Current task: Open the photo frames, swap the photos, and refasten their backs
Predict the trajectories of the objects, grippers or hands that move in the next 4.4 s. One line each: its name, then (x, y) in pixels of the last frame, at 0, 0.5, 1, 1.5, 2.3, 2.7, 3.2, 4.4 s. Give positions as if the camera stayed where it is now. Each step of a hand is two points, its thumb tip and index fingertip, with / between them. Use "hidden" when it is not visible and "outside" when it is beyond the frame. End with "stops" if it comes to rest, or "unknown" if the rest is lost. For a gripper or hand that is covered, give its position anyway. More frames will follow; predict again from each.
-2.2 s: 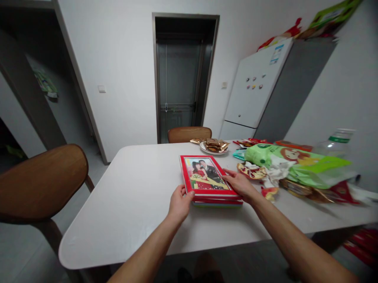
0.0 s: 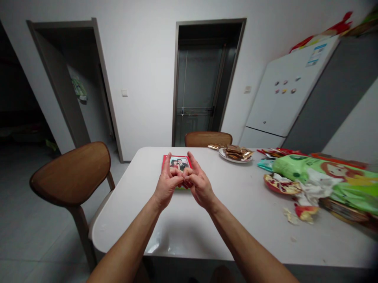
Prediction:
red picture frame: (180, 166) (180, 166) (177, 169) (192, 197) (188, 221) (187, 215) (188, 209) (184, 212)
brown frame backing board: hidden hidden hidden hidden (187, 219) (190, 214) (193, 209) (184, 211)
photo of couple in red dress and dark suit: (180, 164) (180, 164) (178, 167) (192, 197) hidden hidden hidden hidden
left hand: (185, 179)/(171, 154) (162, 160)/(174, 182) (167, 180)/(171, 189) (179, 194)/(179, 189) (200, 254)/(208, 242) (187, 253)/(184, 228) (188, 240)/(181, 218) (182, 243)/(177, 232)
right hand: (187, 179)/(188, 154) (189, 163)/(186, 183) (181, 183)/(179, 174) (187, 193)/(189, 179) (206, 211)/(201, 198) (203, 215)/(199, 209) (199, 202)/(198, 197) (178, 192)/(178, 191)

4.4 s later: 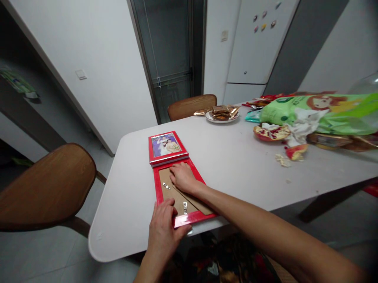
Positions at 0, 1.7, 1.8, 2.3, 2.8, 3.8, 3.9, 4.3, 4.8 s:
red picture frame: (182, 193) (186, 189) (186, 189) (184, 191) (195, 190) (197, 195) stops
brown frame backing board: (181, 194) (163, 188) (145, 195) (139, 208) (136, 211) stops
photo of couple in red dress and dark suit: hidden (200, 174) (200, 174) (184, 190) (191, 189) (169, 202) (169, 202) (167, 196) (165, 191)
left hand: (186, 225)/(179, 217) (142, 194)/(134, 184) (135, 202)/(126, 191) (127, 214)/(119, 204) (195, 215)/(185, 193) (151, 224)/(143, 208) (154, 224)/(148, 208) (173, 226)/(171, 200) (157, 201)/(154, 190)
right hand: (171, 174)/(171, 172) (174, 194)/(172, 179) (186, 188)/(184, 175) (204, 183)/(199, 171) (207, 180)/(204, 158) (211, 182)/(206, 172) (206, 183)/(201, 172) (176, 192)/(171, 170) (183, 185)/(183, 170)

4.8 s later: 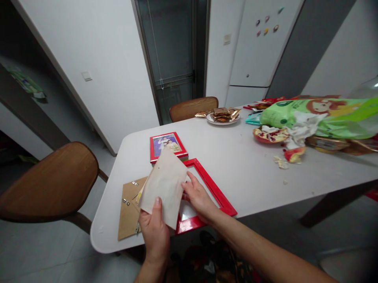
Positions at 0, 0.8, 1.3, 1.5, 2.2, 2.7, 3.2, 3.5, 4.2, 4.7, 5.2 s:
red picture frame: (200, 193) (200, 193) (200, 193) (200, 193) (200, 193) (185, 191) stops
brown frame backing board: (132, 208) (132, 208) (134, 206) (136, 208) (183, 197) (182, 190) stops
photo of couple in red dress and dark suit: (164, 187) (192, 190) (187, 193) (191, 192) hidden hidden hidden hidden hidden hidden hidden
left hand: (156, 196)/(154, 187) (185, 218)/(180, 199) (162, 223)/(155, 201) (139, 239)/(130, 216) (190, 226)/(184, 203) (183, 217)/(181, 200) (180, 216)/(183, 207) (189, 228)/(182, 215) (190, 226)/(182, 217) (191, 225)/(182, 217) (189, 228)/(182, 220)
right hand: (181, 183)/(182, 169) (202, 175)/(194, 166) (190, 184)/(186, 174) (155, 219)/(154, 203) (212, 207)/(201, 194) (205, 205)/(196, 193) (200, 206)/(193, 196) (200, 188)/(195, 182) (198, 193)/(193, 186) (192, 221)/(185, 214) (178, 196)/(173, 193)

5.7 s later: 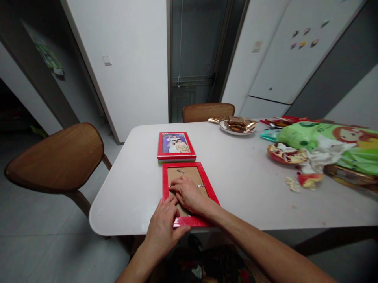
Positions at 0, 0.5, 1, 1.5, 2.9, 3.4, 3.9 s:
red picture frame: (188, 192) (189, 193) (190, 195) (210, 175) (238, 173) stops
red picture frame: (176, 144) (176, 144) (176, 144) (176, 144) (176, 144) (172, 153) (182, 166)
brown frame backing board: (187, 189) (187, 194) (191, 193) (208, 171) hidden hidden hidden
purple wedding photo: (176, 143) (176, 143) (176, 143) (176, 143) (176, 143) (172, 152) hidden
left hand: (186, 227)/(181, 220) (187, 228)/(181, 220) (194, 237)/(193, 216) (221, 206)/(216, 200) (205, 180)/(197, 170) (168, 164)/(169, 165) (178, 197)/(178, 175)
right hand: (174, 192)/(168, 192) (181, 169)/(180, 170) (188, 164)/(187, 166) (219, 182)/(208, 179) (212, 156)/(212, 151) (177, 171)/(174, 165) (193, 157)/(184, 151)

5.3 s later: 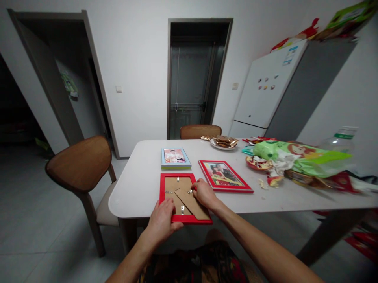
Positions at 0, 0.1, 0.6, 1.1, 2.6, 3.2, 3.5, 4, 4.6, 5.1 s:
red picture frame: (182, 197) (182, 197) (181, 195) (182, 196) (187, 201) (185, 199) (188, 199) (190, 195) stops
brown frame backing board: (182, 196) (183, 196) (181, 193) (181, 192) (182, 195) (145, 195) (147, 198) (144, 196) stops
purple wedding photo: hidden hidden hidden hidden hidden (184, 197) (187, 197) (182, 184) (162, 194) (163, 195)
left hand: (183, 226)/(179, 213) (182, 226)/(178, 214) (182, 225)/(177, 209) (182, 226)/(178, 206) (175, 205)/(170, 192) (135, 194)/(137, 189) (137, 194)/(133, 184) (193, 203)/(196, 184) (148, 201)/(145, 191) (153, 206)/(152, 196)
right hand: (194, 189)/(191, 188) (193, 188)/(191, 187) (185, 212)/(180, 214) (177, 202)/(174, 201) (186, 197)/(182, 187) (198, 193)/(198, 184) (201, 190)/(201, 180) (195, 182)/(199, 171) (203, 188)/(203, 182) (192, 188)/(190, 181)

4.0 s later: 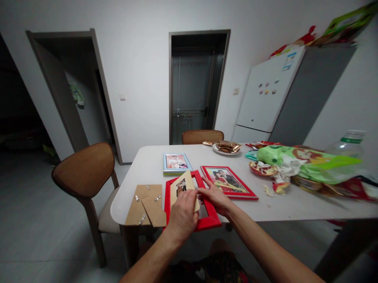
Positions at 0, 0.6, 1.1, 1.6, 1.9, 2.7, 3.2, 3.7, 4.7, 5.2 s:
brown frame backing board: (146, 205) (146, 205) (146, 205) (146, 205) (146, 205) (146, 205) (146, 205) (147, 203) (194, 201) (193, 201)
purple wedding photo: (184, 191) (164, 201) (165, 202) (164, 189) (174, 186) (192, 199) (190, 200) (190, 200) hidden hidden
left hand: (195, 210)/(198, 191) (149, 208)/(147, 197) (155, 213)/(154, 202) (162, 210)/(167, 193) (168, 195)/(167, 186) (186, 233)/(188, 214) (186, 231)/(190, 217) (152, 231)/(154, 209) (184, 220)/(183, 210) (191, 233)/(187, 215)
right hand: (197, 189)/(201, 177) (206, 195)/(206, 189) (194, 195)/(193, 187) (175, 185)/(176, 173) (184, 188)/(181, 184) (200, 190)/(195, 187) (198, 192)/(199, 189) (173, 201)/(173, 191) (203, 218)/(195, 204) (198, 200)/(196, 195)

